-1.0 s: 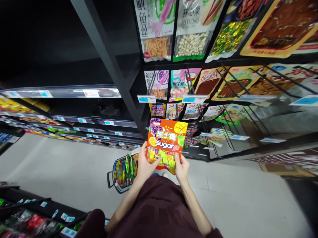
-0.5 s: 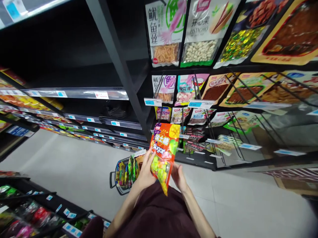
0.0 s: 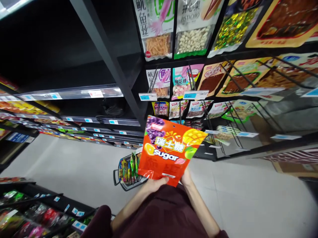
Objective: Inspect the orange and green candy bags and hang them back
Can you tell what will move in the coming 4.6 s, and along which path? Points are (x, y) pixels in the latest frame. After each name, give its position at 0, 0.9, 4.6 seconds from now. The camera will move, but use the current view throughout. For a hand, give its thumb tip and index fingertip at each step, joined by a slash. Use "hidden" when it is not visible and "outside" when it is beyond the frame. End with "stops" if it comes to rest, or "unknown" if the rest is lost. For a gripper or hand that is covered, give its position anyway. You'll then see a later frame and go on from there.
orange Sugar candy bag: (167, 151) (170, 153) (172, 146)
left hand: (169, 176)/(171, 168) (173, 179)/(175, 170) (156, 158)/(154, 152)
right hand: (181, 158)/(174, 153) (182, 153)/(179, 149) (174, 157)/(175, 150)

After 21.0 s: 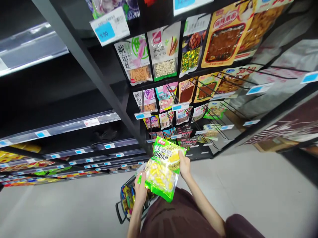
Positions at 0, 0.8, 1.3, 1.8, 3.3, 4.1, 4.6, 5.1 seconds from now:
green durian candy bag: (163, 169) (163, 173) (164, 171) (162, 172) (160, 166) (159, 173) (158, 176) (146, 168)
left hand: (146, 173)/(147, 172) (146, 176)/(148, 174) (149, 176)/(150, 176) (147, 178)/(150, 176) (145, 177)/(149, 178) (147, 171)/(151, 175) (144, 173)/(149, 177) (132, 171)/(137, 174)
right hand: (178, 152)/(174, 158) (178, 156)/(173, 157) (179, 155)/(175, 157) (175, 155)/(170, 156) (173, 156)/(170, 155) (167, 160)/(165, 161) (166, 162)/(164, 164) (160, 172)/(161, 173)

